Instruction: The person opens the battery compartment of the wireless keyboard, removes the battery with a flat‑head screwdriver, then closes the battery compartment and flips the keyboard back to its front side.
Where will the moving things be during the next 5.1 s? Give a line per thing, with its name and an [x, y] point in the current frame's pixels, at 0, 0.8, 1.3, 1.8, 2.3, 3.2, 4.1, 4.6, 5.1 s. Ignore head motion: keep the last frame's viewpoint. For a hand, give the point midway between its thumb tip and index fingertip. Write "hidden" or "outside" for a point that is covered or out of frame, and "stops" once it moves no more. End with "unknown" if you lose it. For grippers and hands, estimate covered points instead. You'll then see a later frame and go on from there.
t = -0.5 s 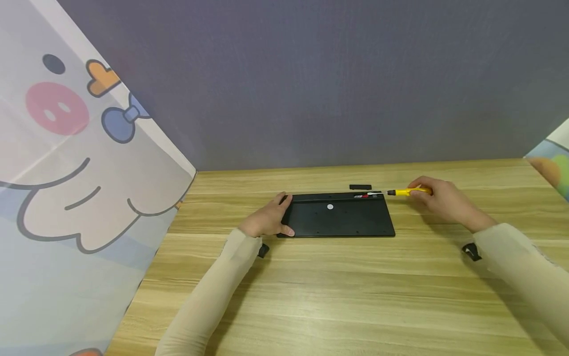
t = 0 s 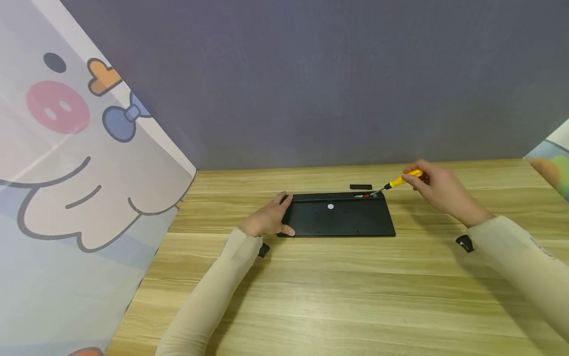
right hand: [408, 176] [405, 174] [406, 176] [412, 183] [412, 192] [419, 177] [403, 174] stops

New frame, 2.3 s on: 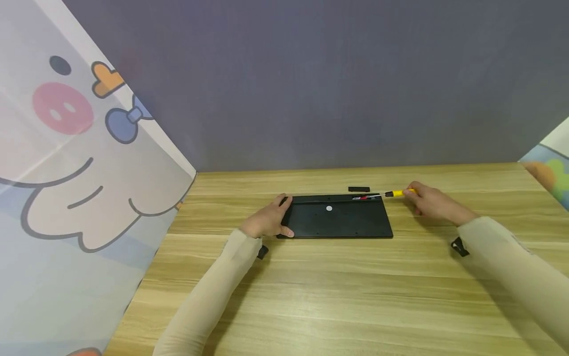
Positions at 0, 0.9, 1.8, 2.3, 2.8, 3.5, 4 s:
yellow-handled flat-head screwdriver: [393, 194] [396, 181] [384, 183] [384, 184] [383, 187] [392, 189] [392, 192]
right hand: [409, 194] [416, 179] [400, 176] [399, 176] [398, 178] [409, 185] [408, 191]

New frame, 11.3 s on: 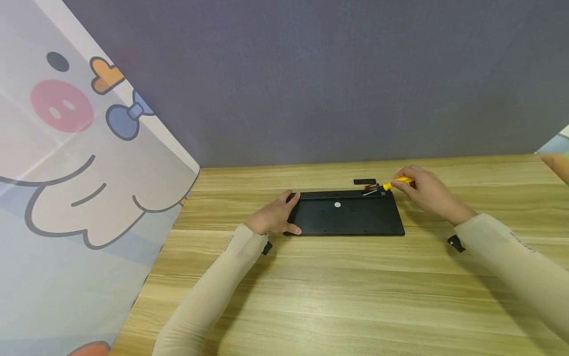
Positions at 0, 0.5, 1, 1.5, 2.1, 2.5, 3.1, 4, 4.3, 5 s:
yellow-handled flat-head screwdriver: [385, 187] [393, 179] [403, 175] [413, 188] [415, 209] [414, 211] [414, 211] [414, 211] [421, 212] [422, 205]
right hand: [398, 184] [408, 174] [423, 170] [434, 194] [431, 229] [428, 226] [395, 219] [400, 216] [415, 215] [399, 214]

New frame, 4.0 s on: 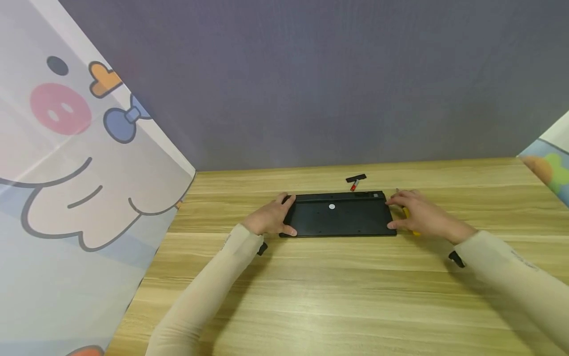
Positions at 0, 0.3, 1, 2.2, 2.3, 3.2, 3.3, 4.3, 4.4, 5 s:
yellow-handled flat-head screwdriver: [406, 212] [411, 212] [416, 205] stops
small red and silver battery: [355, 185] [355, 185] [355, 185] [355, 185] [355, 185] [323, 186] [319, 186] [298, 185] stops
left hand: [297, 216] [297, 216] [297, 216] [345, 197] [350, 195] [326, 197] [323, 195] [296, 185] stops
right hand: [392, 216] [406, 215] [390, 214] stops

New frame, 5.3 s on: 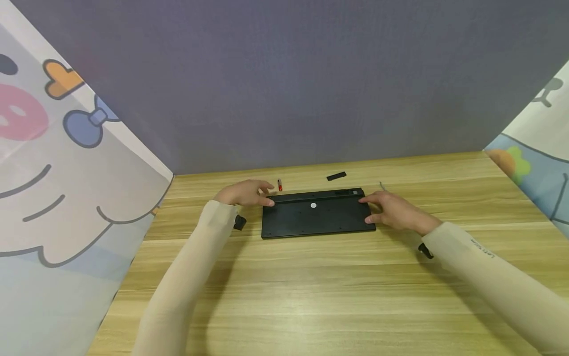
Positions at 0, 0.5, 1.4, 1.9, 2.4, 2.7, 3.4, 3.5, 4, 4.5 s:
black plastic battery cover: [336, 176] [336, 176] [336, 176] [336, 176] [336, 176] [336, 176] [338, 179] [337, 176] [342, 192] [344, 193]
left hand: [273, 197] [272, 215] unknown
right hand: [366, 212] [365, 212] [366, 212] [366, 212] [357, 186] [347, 174] [344, 179] [344, 176] [350, 191] [351, 194]

